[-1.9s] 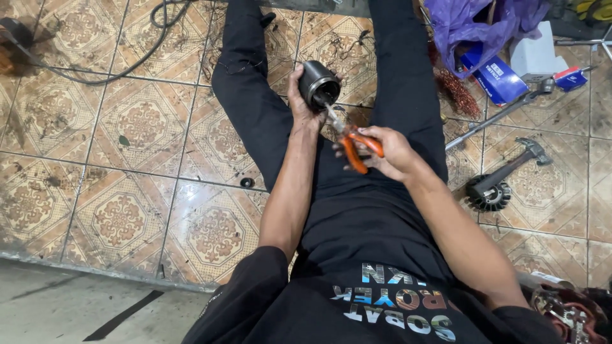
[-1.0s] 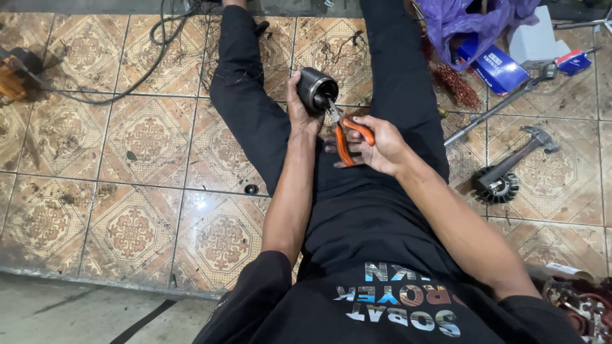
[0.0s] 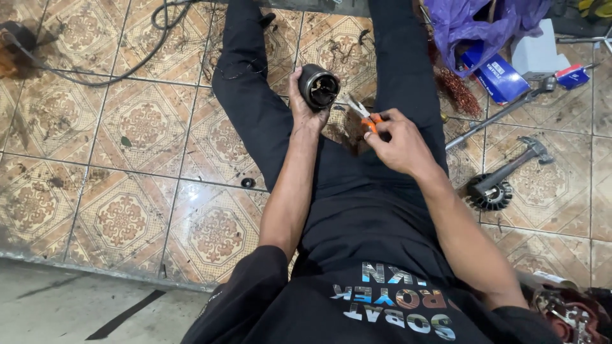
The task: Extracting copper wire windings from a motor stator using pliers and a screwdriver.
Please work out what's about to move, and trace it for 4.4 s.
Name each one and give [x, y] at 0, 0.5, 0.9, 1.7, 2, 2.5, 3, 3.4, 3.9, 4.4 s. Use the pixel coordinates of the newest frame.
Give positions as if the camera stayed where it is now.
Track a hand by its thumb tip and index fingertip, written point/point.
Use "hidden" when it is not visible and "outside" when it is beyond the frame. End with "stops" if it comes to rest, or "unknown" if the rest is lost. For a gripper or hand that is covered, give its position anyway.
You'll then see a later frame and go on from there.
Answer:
black cylindrical motor stator housing: [318, 86] [320, 88] [321, 87] [331, 90] [341, 95] [335, 92] [345, 97] [352, 94] [357, 91] [344, 91]
orange-handled needle-nose pliers: [368, 119] [362, 120] [363, 120] [357, 124] [366, 119] [384, 129] [386, 81] [376, 84] [406, 12] [413, 60]
left hand: [297, 64]/[309, 70] [300, 64]/[313, 73] [303, 65]/[316, 74] [315, 63]/[324, 73] [331, 70]/[337, 82] [342, 76]/[324, 71] [370, 99]/[334, 67] [373, 105]/[341, 67] [373, 101]/[352, 72] [361, 99]/[340, 78]
right hand: [368, 140]/[376, 145] [363, 137]/[374, 145] [363, 136]/[376, 143] [359, 131]/[372, 147] [363, 100]/[367, 111] [391, 127]/[397, 147] [389, 89]/[408, 102] [382, 87]/[394, 94] outside/[400, 0] [416, 59]/[425, 83]

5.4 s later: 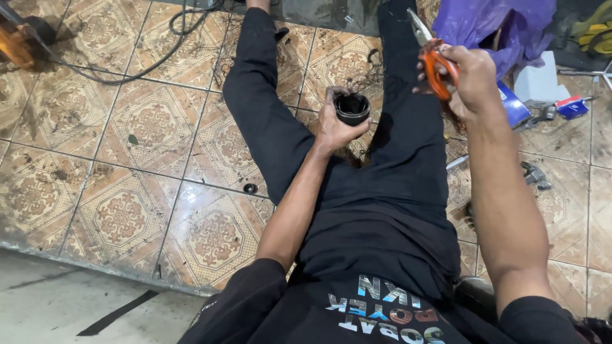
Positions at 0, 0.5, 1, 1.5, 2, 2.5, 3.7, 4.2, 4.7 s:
black cylindrical motor stator housing: [352, 109] [350, 107] [336, 105] [331, 105] [334, 104] [337, 107] [331, 98] stops
orange-handled needle-nose pliers: [433, 57] [429, 63] [401, 106] [354, 146] [355, 139] [347, 130] [344, 141] [374, 138] [366, 139]
left hand: [367, 119]/[347, 94] [368, 111]/[343, 96] [334, 84]/[330, 91] [319, 80]/[322, 89] [324, 80]/[328, 88] [328, 81]/[332, 89] [314, 83]/[327, 79] [312, 85]/[320, 78] [318, 85]/[326, 82]
right hand: [450, 45]/[432, 50] [452, 53]/[426, 53] [416, 94]/[411, 105] [368, 127]/[370, 145] [366, 123]/[372, 141] [359, 119]/[353, 131] [350, 140]/[336, 145] [375, 152]/[377, 155] [367, 153]/[368, 145]

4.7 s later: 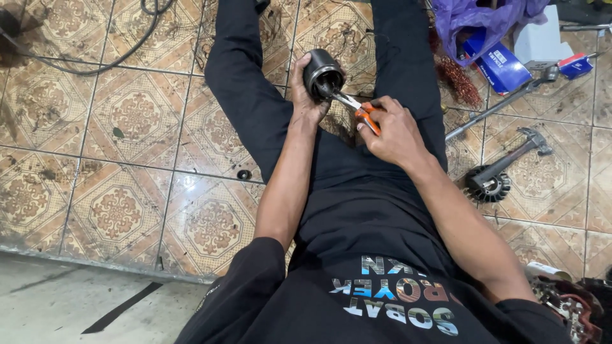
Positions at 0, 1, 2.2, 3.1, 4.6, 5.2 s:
black cylindrical motor stator housing: [323, 75] [341, 80] [341, 82] [351, 80] [322, 75] [327, 72]
orange-handled needle-nose pliers: [363, 112] [361, 107] [355, 76] [430, 3] [358, 116] [340, 96]
left hand: [307, 57]/[315, 52] [333, 62]/[342, 67] [371, 89]/[329, 63] [370, 92]/[342, 61] [301, 53]/[311, 61] [310, 45]/[323, 57]
right hand: [365, 127]/[365, 118] [359, 91]/[366, 112] [357, 91]/[369, 96] outside/[436, 6] [370, 97]/[375, 115] [350, 79]/[354, 94]

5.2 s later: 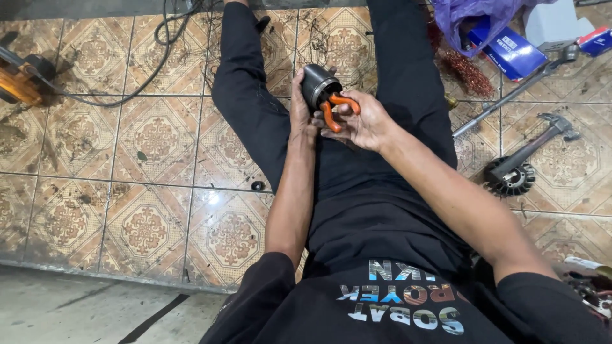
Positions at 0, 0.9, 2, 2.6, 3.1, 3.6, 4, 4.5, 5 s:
black cylindrical motor stator housing: [319, 86] [314, 87] [318, 89] [327, 94] [333, 97] [340, 93] [341, 93] [338, 92] [320, 89]
orange-handled needle-nose pliers: [334, 107] [332, 122] [354, 123] [352, 120] [402, 74] [380, 79] [381, 77] outside [377, 47]
left hand: [299, 64]/[315, 73] [290, 73]/[305, 74] [296, 74]/[317, 70] [317, 73]/[324, 77] [356, 92]/[319, 69] [364, 100]/[327, 69] [366, 101]/[327, 68] [358, 99]/[331, 73] [316, 76]/[309, 81]
right hand: [342, 90]/[347, 104] [328, 133]/[340, 155] [357, 141]/[362, 136] [351, 103]/[356, 117] [403, 93]/[420, 99] [380, 92]/[403, 101] [381, 83]/[392, 93] outside [395, 33]/[385, 55]

